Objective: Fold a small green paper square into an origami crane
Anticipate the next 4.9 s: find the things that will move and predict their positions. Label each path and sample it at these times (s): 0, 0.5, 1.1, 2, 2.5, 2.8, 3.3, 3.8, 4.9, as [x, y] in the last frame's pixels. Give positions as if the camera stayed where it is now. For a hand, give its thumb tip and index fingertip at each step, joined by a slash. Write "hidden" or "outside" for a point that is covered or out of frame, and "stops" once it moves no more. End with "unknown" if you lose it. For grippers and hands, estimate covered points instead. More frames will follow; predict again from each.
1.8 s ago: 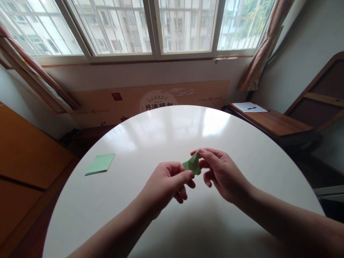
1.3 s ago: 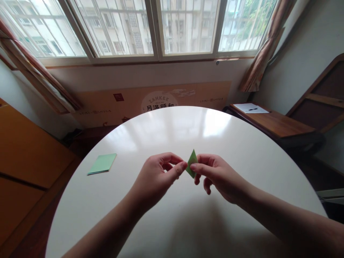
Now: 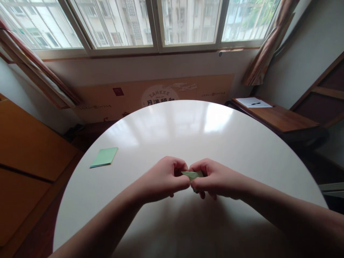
small folded green origami paper: [193, 176] [194, 177] [188, 162] [191, 147] [190, 146] [183, 148] [188, 147] [189, 148] [193, 152]
left hand: [186, 183]/[186, 185] [174, 172]/[173, 173] [184, 158]/[180, 165] [194, 148]/[193, 155] [188, 140]/[187, 147] [187, 145]/[182, 150] [190, 144]/[186, 153] [192, 149]/[188, 155] [194, 149]/[197, 153]
right hand: [196, 189]/[193, 190] [196, 188]/[198, 191] [187, 168]/[190, 171] [196, 150]/[196, 155] [193, 150]/[193, 155] [186, 150]/[185, 155] [186, 150]/[187, 142] [189, 147]/[190, 147] [195, 154]/[195, 151]

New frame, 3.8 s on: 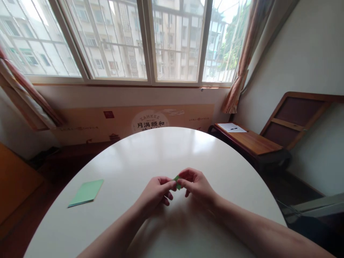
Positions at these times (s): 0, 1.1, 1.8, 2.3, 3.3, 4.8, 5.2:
small folded green origami paper: [177, 182] [180, 188] [178, 190] [180, 190] [178, 191] [180, 194] [181, 196]
left hand: [179, 183]/[177, 189] [180, 186]/[184, 189] [179, 183]/[179, 193] [182, 186]/[184, 189] [179, 184]/[178, 193] [180, 190]/[182, 194] [181, 190]/[182, 195]
right hand: [177, 182]/[178, 180] [181, 190]/[181, 188] [182, 190]/[178, 190] [183, 190]/[180, 190] [180, 188]/[179, 188] [180, 192]/[182, 194] [180, 193]/[183, 195]

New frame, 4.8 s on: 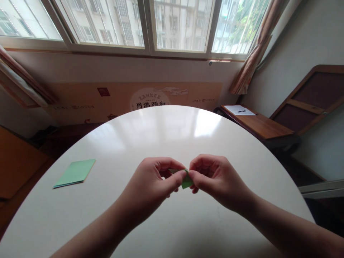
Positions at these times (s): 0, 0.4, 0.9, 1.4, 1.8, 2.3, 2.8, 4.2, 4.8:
small folded green origami paper: [187, 180] [187, 182] [188, 180] [184, 177] [186, 182] [174, 165] [188, 177] [191, 181] [191, 185]
left hand: [186, 175]/[188, 180] [188, 175]/[189, 182] [188, 170]/[188, 178] [184, 168]/[182, 179] [186, 175]/[186, 184] [174, 157]/[172, 166] [191, 172]/[190, 179] [187, 179]/[189, 186] [191, 182]/[192, 188]
right hand: [186, 178]/[189, 180] [186, 179]/[190, 181] [189, 176]/[192, 179] [186, 169]/[188, 172] [187, 181]/[189, 181] [192, 170]/[193, 171] [189, 176]/[191, 175] [194, 181]/[194, 181] [194, 183]/[194, 184]

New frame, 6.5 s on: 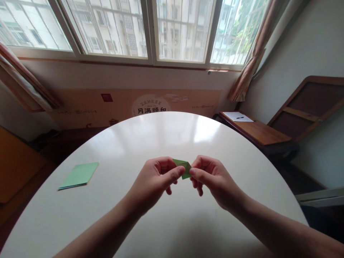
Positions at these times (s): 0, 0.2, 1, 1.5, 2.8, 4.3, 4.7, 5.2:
small folded green origami paper: [184, 168] [182, 171] [185, 168] [190, 160] [187, 165] stops
left hand: [187, 170]/[185, 177] [184, 171]/[183, 178] [183, 170]/[183, 177] [178, 166]/[181, 164] [187, 174]/[185, 164] [185, 169]/[190, 172] [183, 167]/[186, 173] [184, 168]/[185, 176]
right hand: [189, 171]/[195, 178] [186, 175]/[190, 180] [185, 171]/[190, 177] [191, 162]/[192, 167] [188, 171]/[189, 176] [185, 171]/[184, 177] [187, 168]/[186, 174] [186, 171]/[186, 178]

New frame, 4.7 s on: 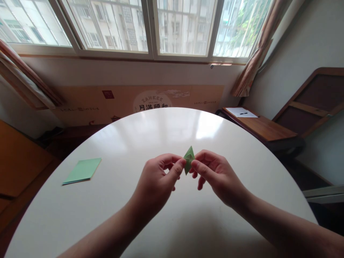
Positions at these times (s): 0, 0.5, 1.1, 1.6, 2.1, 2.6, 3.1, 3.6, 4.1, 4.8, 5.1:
small folded green origami paper: [189, 160] [190, 161] [190, 162] [192, 163] [195, 160] [194, 161] [200, 155] [196, 160] stops
left hand: [187, 161]/[189, 168] [188, 163]/[188, 172] [188, 164]/[188, 173] [191, 165]/[190, 175] [193, 170]/[194, 180] [194, 169]/[193, 180] [193, 175]/[193, 183] [195, 171]/[194, 182] [195, 169]/[200, 183] [192, 170]/[191, 185] [192, 168]/[193, 178]
right hand: [191, 163]/[190, 169] [190, 166]/[190, 173] [190, 168]/[190, 174] [190, 168]/[192, 175] [192, 164]/[198, 172] [193, 165]/[192, 168] [197, 157]/[201, 164] [192, 164]/[197, 171] [194, 162]/[197, 170] [192, 164]/[194, 171] [192, 165]/[194, 171]

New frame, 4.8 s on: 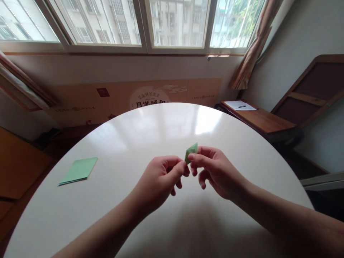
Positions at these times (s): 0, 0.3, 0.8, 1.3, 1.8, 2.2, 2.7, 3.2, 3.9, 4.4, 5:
small folded green origami paper: [191, 153] [191, 155] [188, 157] [185, 162] [187, 160] [185, 163] [185, 159] [186, 161] [180, 157] stops
left hand: [188, 165]/[187, 180] [187, 163]/[189, 172] [183, 164]/[183, 173] [180, 161]/[182, 170] [183, 161]/[185, 170] [183, 164]/[182, 172] [183, 162]/[182, 169] [182, 168]/[184, 173] [176, 160]/[177, 165] [178, 161]/[178, 168] [185, 160]/[183, 165]
right hand: [188, 158]/[189, 165] [187, 160]/[190, 166] [185, 160]/[188, 168] [182, 164]/[188, 171] [185, 160]/[191, 167] [183, 164]/[191, 172] [184, 163]/[186, 168] [186, 173]/[185, 173] [186, 172]/[185, 172] [185, 155]/[183, 161] [184, 156]/[183, 165]

